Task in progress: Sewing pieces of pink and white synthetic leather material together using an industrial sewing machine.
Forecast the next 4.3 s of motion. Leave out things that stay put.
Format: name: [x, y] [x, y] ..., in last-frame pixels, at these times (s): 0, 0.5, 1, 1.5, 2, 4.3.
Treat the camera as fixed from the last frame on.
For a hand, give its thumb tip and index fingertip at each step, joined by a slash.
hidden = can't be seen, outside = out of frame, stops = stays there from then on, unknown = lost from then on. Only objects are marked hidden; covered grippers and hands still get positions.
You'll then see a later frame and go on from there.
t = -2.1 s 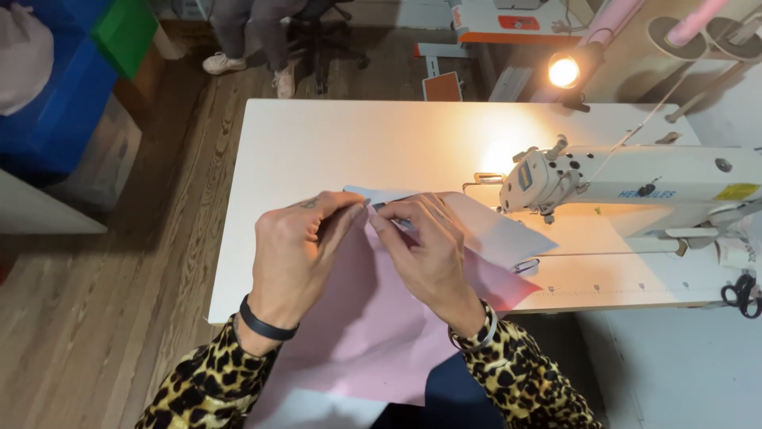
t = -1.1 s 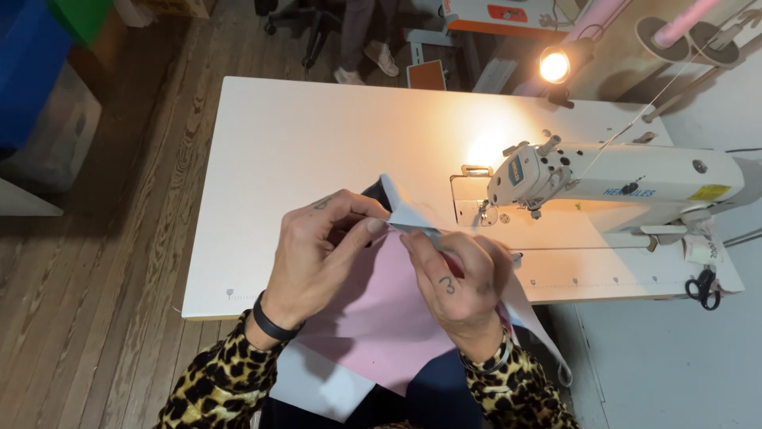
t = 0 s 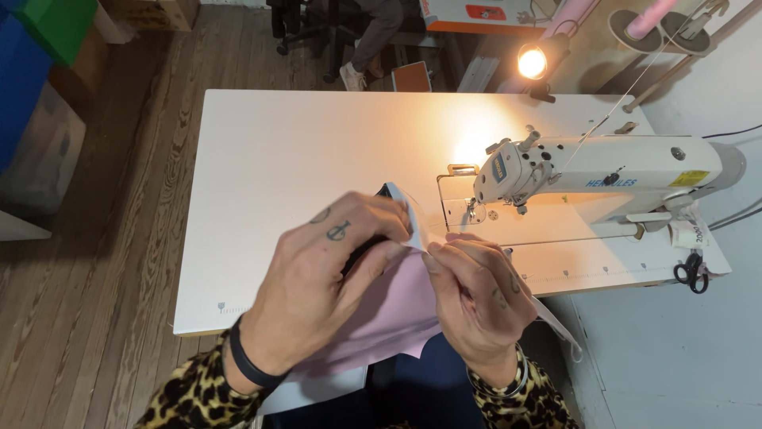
pink, white and black synthetic leather piece: [395, 304] [397, 306] [409, 300] [424, 300] [432, 312] hidden
blue thread snips: [498, 255] [498, 255] [498, 255] [498, 255] [498, 255] [672, 224]
left hand: [401, 248]/[398, 229] [402, 264]/[410, 241] [401, 288]/[408, 258] [422, 295]/[420, 279] [421, 313]/[426, 293] unknown
right hand: [430, 247]/[444, 246] [424, 260]/[442, 256] [428, 282]/[444, 284] [449, 294]/[455, 289] [444, 306]/[451, 297] [672, 236]/[677, 236]

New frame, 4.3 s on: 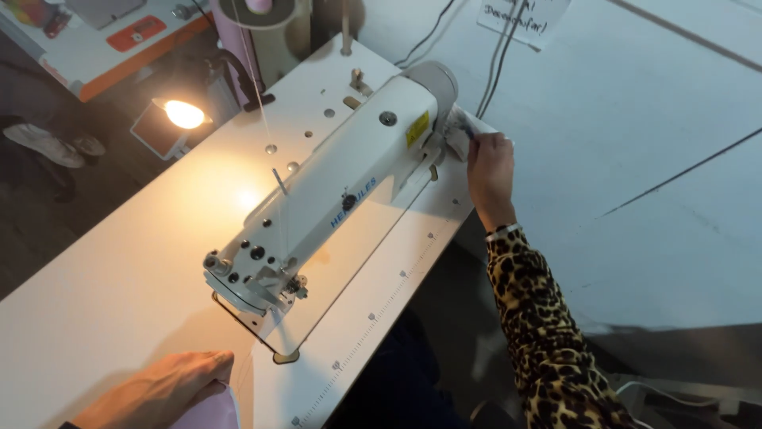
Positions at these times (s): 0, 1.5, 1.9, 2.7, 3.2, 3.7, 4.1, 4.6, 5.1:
blue thread snips: [468, 130] [458, 161] stops
right hand: [473, 147]/[477, 144] [189, 398]/[195, 379] [186, 409]/[180, 396] [206, 371]/[210, 362] outside/[88, 427] outside outside outside outside

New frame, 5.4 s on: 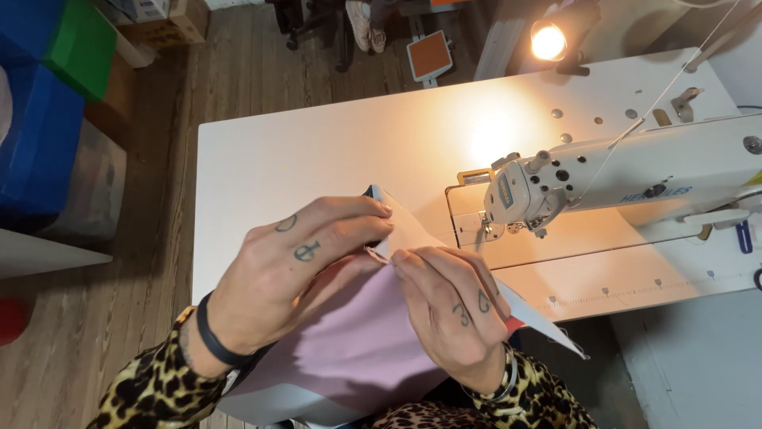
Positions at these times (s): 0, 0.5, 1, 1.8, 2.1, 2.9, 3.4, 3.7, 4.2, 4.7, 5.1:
pink, white and black synthetic leather piece: [363, 328] [360, 322] [358, 335] [374, 341] [372, 337] [283, 309] [363, 324] [319, 311] [340, 279] [342, 286] [336, 273]
left hand: [371, 262]/[378, 230] [372, 260]/[381, 248] [382, 268]/[389, 257] [398, 260]/[399, 248] [387, 253]/[391, 248] [390, 235]/[373, 219] [468, 250]/[463, 242] [466, 232]/[464, 231] [464, 234]/[456, 226] [463, 225]/[454, 220] [460, 228]/[457, 219]
right hand: [401, 258]/[407, 248] [404, 266]/[412, 254] [405, 262]/[417, 253] [423, 263]/[429, 256] [410, 256]/[412, 251] [404, 255]/[396, 252] [491, 263]/[492, 264] [483, 264]/[483, 253] [475, 246]/[477, 234] [475, 237]/[478, 244] [471, 243]/[477, 249]

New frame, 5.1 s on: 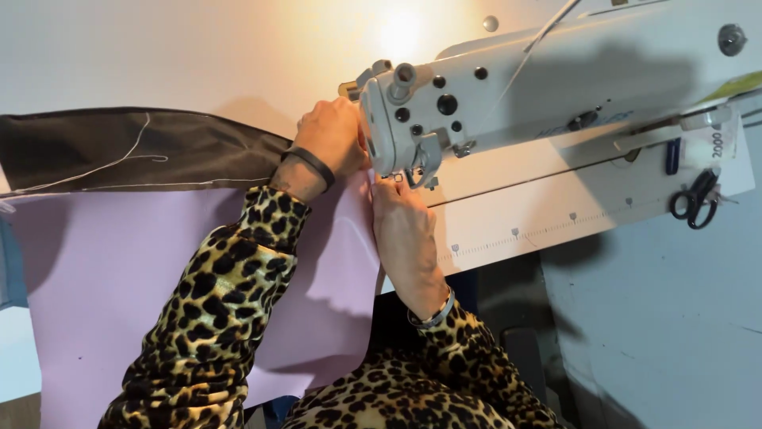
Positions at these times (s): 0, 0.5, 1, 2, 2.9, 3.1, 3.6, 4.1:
pink, white and black synthetic leather piece: [179, 244] [185, 245] [207, 247] [203, 242] [200, 248] [202, 252] [207, 259] [209, 262]
left hand: [363, 158]/[359, 146] [363, 152]/[356, 138] [377, 141]/[355, 96] [377, 155]/[358, 105] [378, 159]/[356, 110] [379, 160]/[357, 111] [378, 160]/[356, 116] [373, 153]/[351, 113]
right hand: [369, 187]/[378, 194] [436, 192]/[443, 192] [590, 166]/[650, 145] [584, 169]/[643, 145] stops

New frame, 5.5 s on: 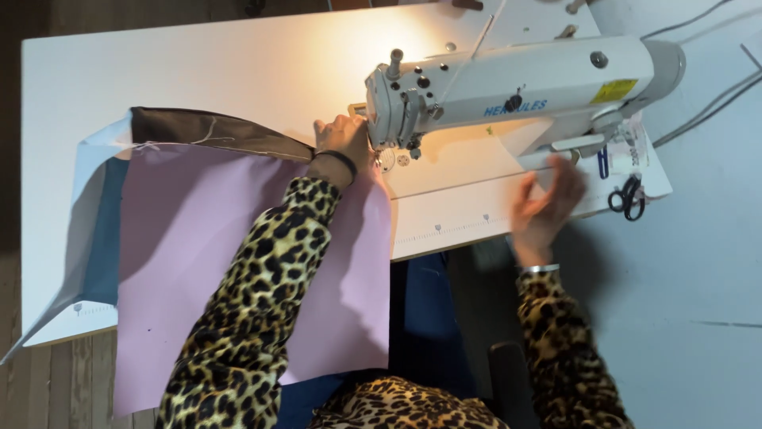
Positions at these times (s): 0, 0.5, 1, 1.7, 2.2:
pink, white and black synthetic leather piece: [226, 244] [237, 235] [268, 243] [255, 246] [259, 248]
left hand: [370, 152]/[360, 133] [355, 167]/[356, 155] [325, 139]/[324, 138] [359, 185]/[370, 167] [365, 208]/[371, 197]
right hand: [525, 181]/[548, 163] [383, 230]/[400, 223] [389, 208]/[399, 213] [380, 232]/[382, 239] [378, 229]/[381, 232]

